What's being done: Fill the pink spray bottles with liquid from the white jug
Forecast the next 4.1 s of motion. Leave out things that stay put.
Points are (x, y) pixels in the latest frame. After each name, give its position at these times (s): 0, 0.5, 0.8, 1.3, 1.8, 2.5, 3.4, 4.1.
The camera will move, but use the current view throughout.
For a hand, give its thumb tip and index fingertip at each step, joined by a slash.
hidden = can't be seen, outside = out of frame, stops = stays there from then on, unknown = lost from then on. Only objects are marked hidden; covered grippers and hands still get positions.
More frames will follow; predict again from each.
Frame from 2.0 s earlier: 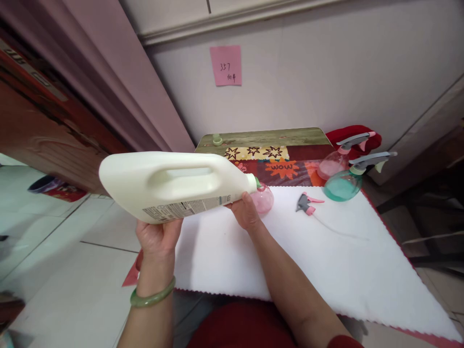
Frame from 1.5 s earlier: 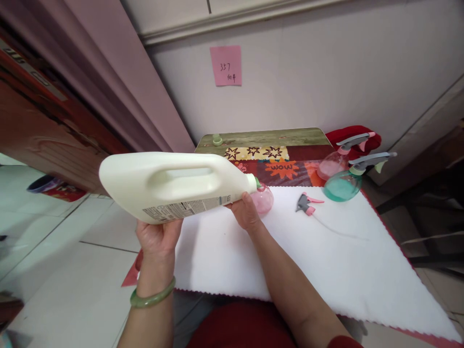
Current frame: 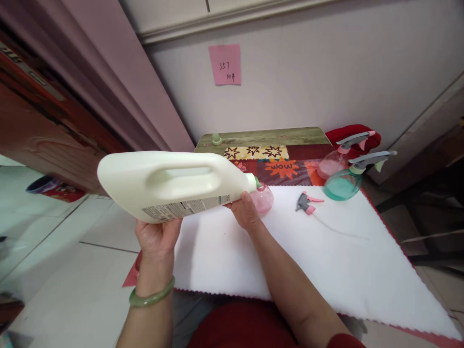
white plastic jug with green spout: (175, 185) (175, 185) (177, 190) (168, 200) (169, 198) (163, 211) (164, 209) (165, 203)
left hand: (144, 197)/(142, 181) (145, 198)/(144, 182) (150, 203)/(151, 188) (152, 213)/(160, 198) (134, 229)/(164, 201) (169, 240)/(163, 224) (169, 239)/(162, 222) (173, 236)/(159, 216)
right hand: (241, 191)/(233, 179) (241, 191)/(234, 180) (240, 192)/(234, 179) (208, 210)/(213, 188) (211, 208)/(218, 188) (233, 218)/(236, 197) (245, 209)/(241, 195) (245, 212)/(241, 193)

